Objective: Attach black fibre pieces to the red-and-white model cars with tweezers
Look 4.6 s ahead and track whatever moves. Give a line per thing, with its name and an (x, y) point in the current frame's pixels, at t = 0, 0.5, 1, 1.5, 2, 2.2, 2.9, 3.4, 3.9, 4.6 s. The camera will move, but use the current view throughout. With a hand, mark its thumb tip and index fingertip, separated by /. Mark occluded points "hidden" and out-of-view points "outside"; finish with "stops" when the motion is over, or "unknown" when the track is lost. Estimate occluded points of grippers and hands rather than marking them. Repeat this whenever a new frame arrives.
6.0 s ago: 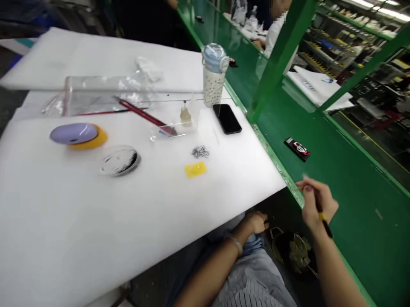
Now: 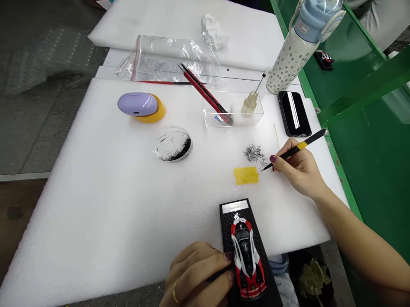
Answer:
black tweezers with yellow band: (295, 150) (293, 149) (308, 145) (248, 109) (247, 112) (269, 121) (256, 170) (270, 174) (298, 184) (295, 185)
right hand: (267, 157)/(278, 161) (266, 155)/(279, 159) (274, 147)/(288, 153) (223, 120)/(231, 119) (219, 121)/(230, 120) (230, 127)/(252, 131) (231, 181)/(241, 186) (233, 185)/(248, 189) (270, 180)/(284, 184) (268, 181)/(280, 185)

